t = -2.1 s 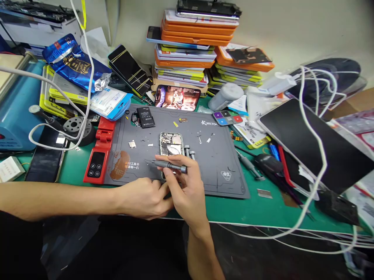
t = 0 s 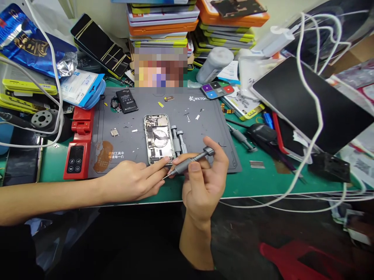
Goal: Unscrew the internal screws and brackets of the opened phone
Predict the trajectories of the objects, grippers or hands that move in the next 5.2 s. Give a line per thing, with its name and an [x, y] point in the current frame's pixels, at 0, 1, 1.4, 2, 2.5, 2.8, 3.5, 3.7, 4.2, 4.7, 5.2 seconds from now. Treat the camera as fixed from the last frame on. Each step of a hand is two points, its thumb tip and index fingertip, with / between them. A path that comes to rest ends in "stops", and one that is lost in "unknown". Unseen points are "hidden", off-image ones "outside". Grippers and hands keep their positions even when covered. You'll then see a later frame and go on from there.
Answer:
grey precision screwdriver: [190, 163] [194, 164] [194, 164] [193, 164] [194, 164] [194, 163] [194, 164] [193, 164] [194, 164] [194, 164] [202, 163]
right hand: [192, 162]/[203, 140] [197, 165]/[213, 142] [195, 165]/[212, 141] [198, 164]/[213, 141] [198, 165]/[212, 143] [197, 165]/[212, 142] [197, 165]/[210, 142] [197, 165]/[210, 141] [197, 165]/[211, 141] [198, 166]/[213, 141] [206, 165]/[225, 142]

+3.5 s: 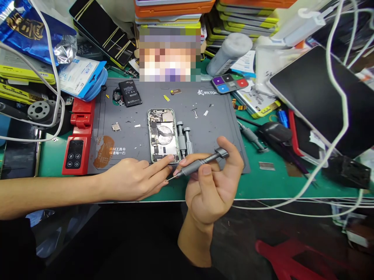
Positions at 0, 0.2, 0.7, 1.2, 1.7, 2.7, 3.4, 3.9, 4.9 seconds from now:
grey precision screwdriver: [200, 164] [200, 163] [200, 163] [200, 163] [209, 163] [206, 149] [218, 157] [203, 165] [201, 163]
left hand: [162, 184]/[171, 169] [163, 182]/[169, 166] [164, 182]/[170, 166] [164, 183]/[170, 167] [162, 180]/[171, 167] [162, 174]/[172, 161] [165, 176]/[172, 161] [167, 180]/[172, 162] [163, 176]/[172, 162]
right hand: [203, 164]/[221, 141] [203, 164]/[220, 140] [204, 165]/[222, 140] [205, 165]/[224, 140] [214, 165]/[237, 141] [190, 153]/[228, 140] [205, 158]/[254, 143] [192, 164]/[229, 149] [187, 164]/[222, 148]

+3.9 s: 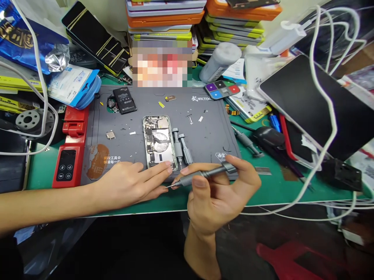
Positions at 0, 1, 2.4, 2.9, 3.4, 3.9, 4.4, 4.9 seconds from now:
grey precision screwdriver: [202, 176] [199, 173] [200, 173] [202, 172] [228, 163] [225, 161] [213, 159] [206, 158]
left hand: [165, 190]/[169, 171] [161, 187]/[169, 172] [162, 187]/[171, 171] [157, 184]/[170, 171] [147, 179]/[170, 173] [150, 179]/[180, 176] [158, 182]/[168, 167] [158, 184]/[166, 169]
right hand: [190, 175]/[227, 160] [185, 174]/[219, 159] [189, 173]/[221, 157] [191, 173]/[223, 156] [214, 164]/[272, 154] [204, 163]/[260, 149] [191, 161]/[242, 148] [185, 160]/[229, 145]

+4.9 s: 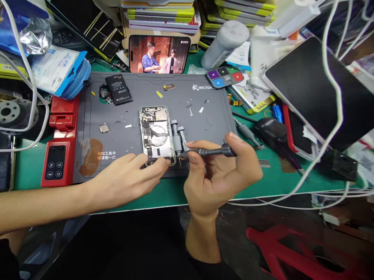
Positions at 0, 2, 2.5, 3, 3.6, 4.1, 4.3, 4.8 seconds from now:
grey precision screwdriver: [206, 153] hidden hidden [201, 154] [166, 151] [198, 164] [197, 165] [194, 166]
left hand: [155, 180]/[163, 164] [152, 181]/[166, 166] [153, 184]/[166, 166] [151, 189]/[163, 174] [152, 192]/[163, 173] [156, 185]/[160, 171] [158, 186]/[159, 170] [155, 186]/[158, 174]

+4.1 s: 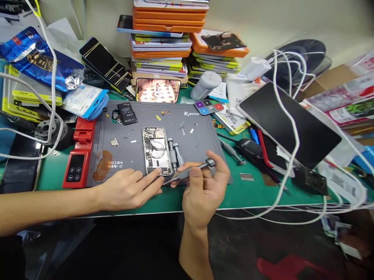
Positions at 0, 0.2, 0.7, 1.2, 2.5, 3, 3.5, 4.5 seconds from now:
right hand: [194, 168]/[207, 155] [190, 169]/[204, 155] [185, 172]/[201, 156] [186, 174]/[202, 157] [191, 175]/[206, 159] stops

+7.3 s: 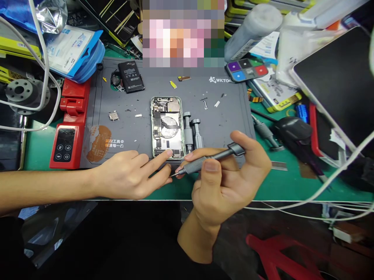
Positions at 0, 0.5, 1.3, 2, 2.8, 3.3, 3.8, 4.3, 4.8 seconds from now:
right hand: [204, 159]/[233, 135] [204, 160]/[233, 134] [209, 160]/[235, 133] stops

